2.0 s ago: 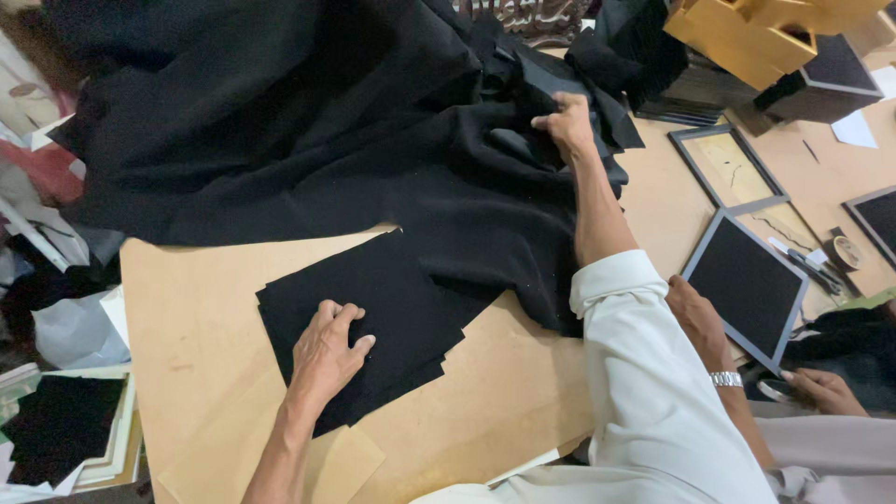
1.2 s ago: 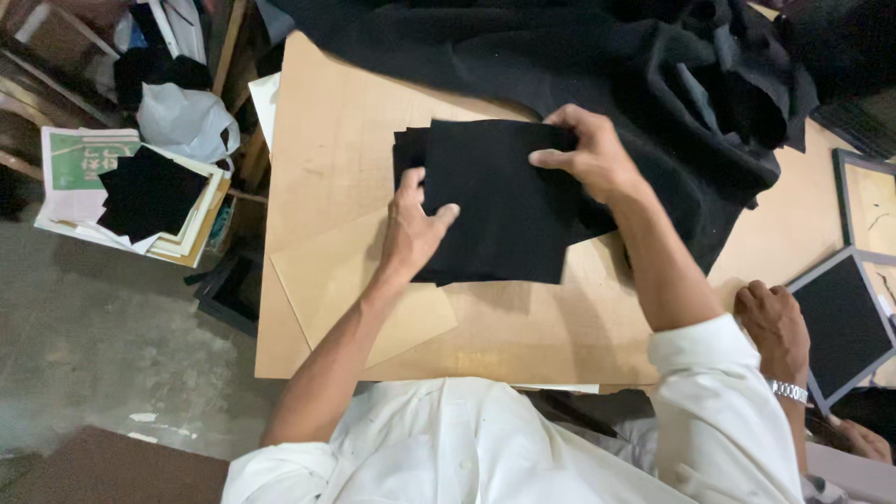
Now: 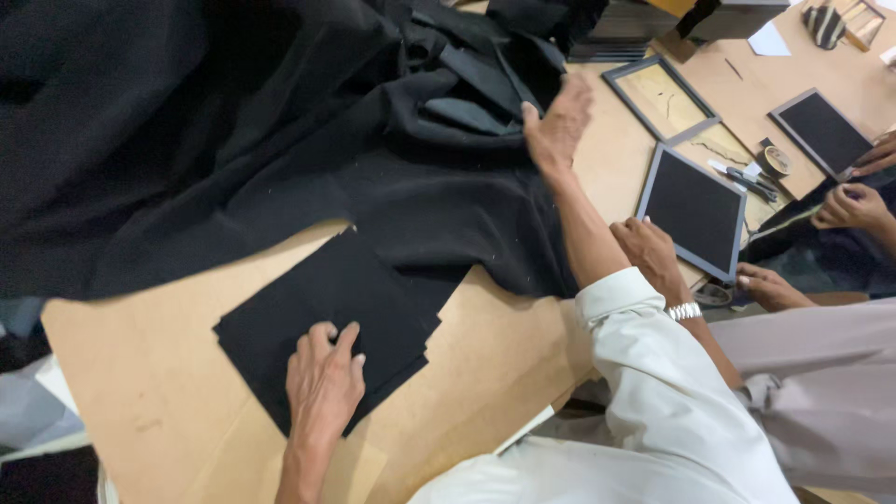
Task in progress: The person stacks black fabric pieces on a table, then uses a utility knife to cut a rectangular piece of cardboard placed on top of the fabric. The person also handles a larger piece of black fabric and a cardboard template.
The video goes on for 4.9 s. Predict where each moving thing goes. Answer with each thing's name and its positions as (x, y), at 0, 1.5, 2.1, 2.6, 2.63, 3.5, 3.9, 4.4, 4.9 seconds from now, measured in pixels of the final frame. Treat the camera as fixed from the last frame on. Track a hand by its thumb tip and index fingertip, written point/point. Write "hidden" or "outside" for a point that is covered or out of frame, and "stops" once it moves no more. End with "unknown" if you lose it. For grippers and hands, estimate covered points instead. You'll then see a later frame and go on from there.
black fabric square: (529, 73) (412, 348) (339, 329) (346, 334) stops
black fabric square: (479, 78) (479, 78) (479, 78) (479, 78) (479, 78) (479, 78) (487, 72) (388, 276) (377, 285)
left hand: (361, 355)/(352, 322) (379, 356)/(357, 321) (277, 360)/(247, 364) (296, 342)/(260, 300) (293, 330)/(254, 291) (268, 321)/(257, 304) (346, 277)/(325, 259) (376, 228)/(362, 223) (350, 314)/(331, 286)
right hand: (525, 97)/(562, 68) (441, 331)/(447, 245) (323, 272)/(305, 236) (334, 275)/(317, 212) (339, 279)/(321, 215) (511, 80)/(545, 60) (493, 82)/(510, 71) (410, 285)/(414, 254) (435, 256)/(451, 260)

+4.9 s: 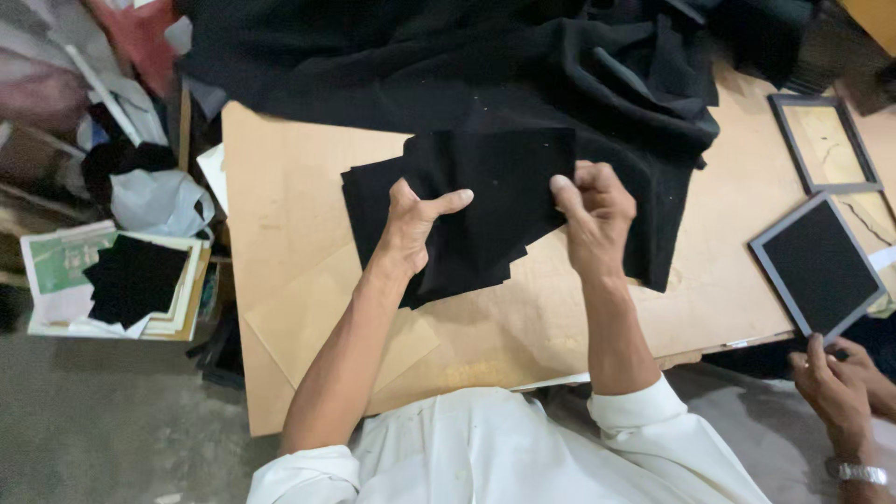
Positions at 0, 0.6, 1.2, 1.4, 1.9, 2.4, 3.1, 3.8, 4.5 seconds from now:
black fabric square: (487, 196) (447, 211) (431, 232) (431, 232) (431, 232) (431, 232) (431, 232) (431, 232) hidden
black fabric square: hidden hidden hidden hidden outside (705, 77) (532, 216) (502, 231) (450, 226)
left hand: (470, 201)/(457, 174) (394, 192)/(381, 185) (412, 222)/(406, 208) (424, 234)/(416, 219) (420, 237)/(411, 220) (447, 237)/(430, 208) (480, 170)/(478, 173) (479, 196)/(491, 191) (395, 194)/(394, 182)
right hand: (558, 184)/(572, 192) (489, 204)/(501, 155) (546, 131)/(571, 112) (626, 42)/(645, 30) outside outside (552, 176)/(574, 158) (601, 244)/(608, 197) (498, 183)/(510, 158)

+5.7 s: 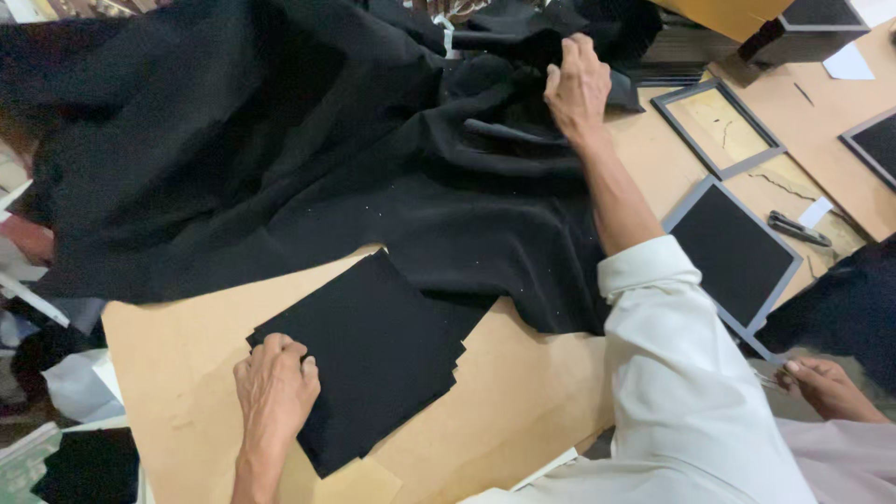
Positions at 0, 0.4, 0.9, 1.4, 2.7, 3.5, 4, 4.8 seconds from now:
black fabric square: (546, 63) (420, 266) (377, 335) (367, 318) (360, 354) hidden hidden hidden
black fabric square: hidden hidden hidden hidden (489, 104) (360, 352) stops
left hand: (311, 360)/(304, 349) (357, 337)/(340, 332) (366, 337)/(360, 293) (317, 351)/(300, 299) (325, 375)/(306, 327) (302, 358)/(253, 335) (305, 374)/(265, 345) (378, 378)/(357, 330)
right hand: (548, 65)/(560, 34) (431, 304)/(408, 287) (443, 323)/(456, 260) (440, 291)/(436, 244) (506, 88)/(501, 73) (345, 301)/(326, 255) (424, 206)/(426, 170) (562, 93)/(586, 76)

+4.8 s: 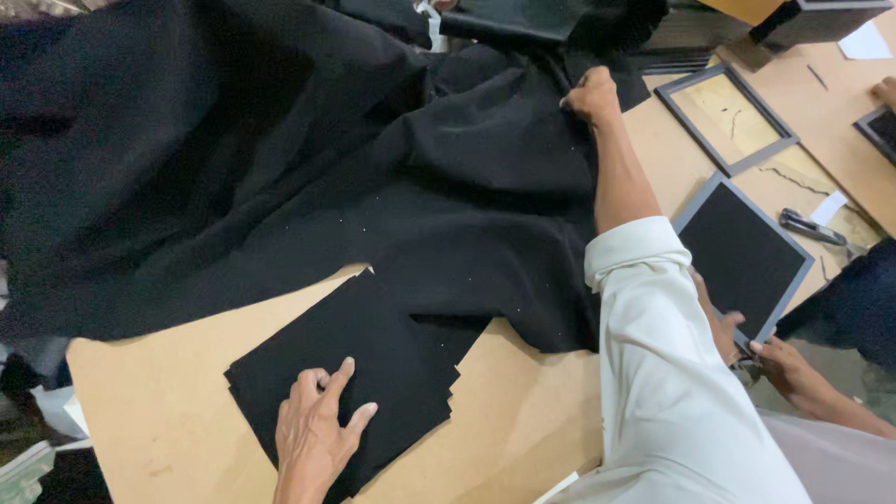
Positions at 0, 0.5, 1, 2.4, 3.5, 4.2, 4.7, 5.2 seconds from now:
black fabric square: (507, 22) (502, 19) (471, 65) (343, 364) (343, 364) hidden hidden hidden
black fabric square: hidden hidden hidden hidden (411, 374) (338, 374) (332, 382) (332, 382)
left hand: (371, 408)/(346, 357) (371, 409)/(347, 357) (374, 402)/(350, 360) (370, 403)/(344, 361) (473, 403)/(377, 343) (289, 362)/(273, 361) (323, 380)/(294, 354) (370, 396)/(340, 351)
right hand: (561, 87)/(586, 67) (536, 33)/(538, 15) (532, 28)/(533, 19) (538, 198)/(544, 179) (429, 390)/(444, 386) (381, 321)/(391, 283) (527, 176)/(552, 154) (605, 121)/(614, 124)

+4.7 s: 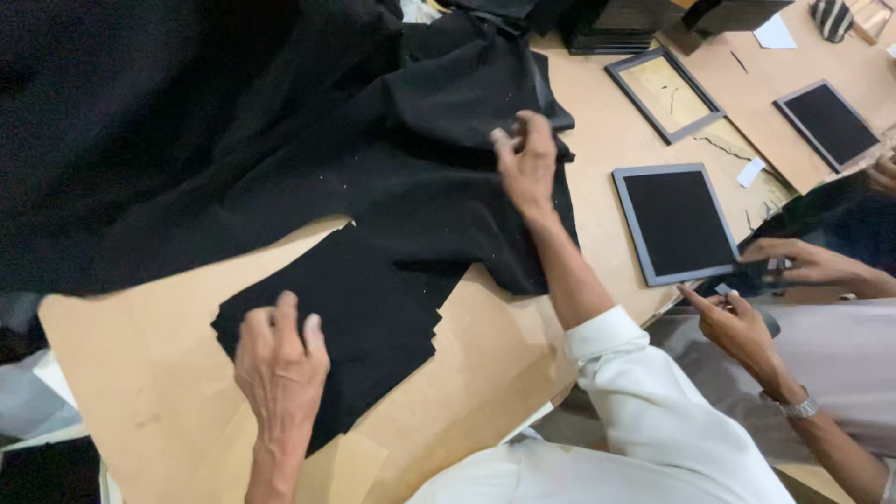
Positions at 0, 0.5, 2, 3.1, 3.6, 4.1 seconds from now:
black fabric square: hidden (560, 106) outside (404, 353) (434, 431) (344, 312)
left hand: (317, 323)/(289, 297) (360, 342)/(329, 303) (371, 324)/(340, 290) (382, 461)/(364, 420) (394, 471)/(373, 442) (260, 292)/(234, 278)
right hand: (498, 134)/(519, 114) (563, 91)/(570, 95) outside (466, 333)/(441, 314) (437, 378)/(411, 355) (343, 243)/(337, 213)

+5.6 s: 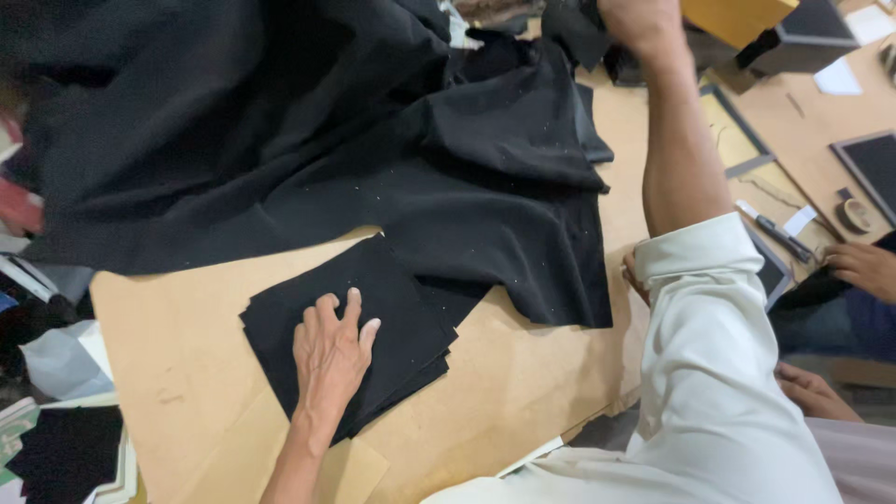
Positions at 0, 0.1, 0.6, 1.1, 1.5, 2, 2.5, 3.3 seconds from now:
black fabric piece with grey back: hidden (498, 46) (496, 52) (496, 25) (426, 251) (398, 396) (337, 407) outside
left hand: (375, 325)/(352, 293) (376, 323)/(352, 289) (374, 325)/(351, 291) (380, 319)/(354, 281) (447, 331)/(329, 238) (348, 330)/(361, 317) (308, 422)/(324, 419) outside
right hand: (596, 15)/(603, 9) (578, 20)/(592, 0) (491, 71)/(499, 29) outside (420, 174)/(453, 170) (465, 432)/(449, 407) (417, 377)/(371, 326) (413, 492)/(397, 437)

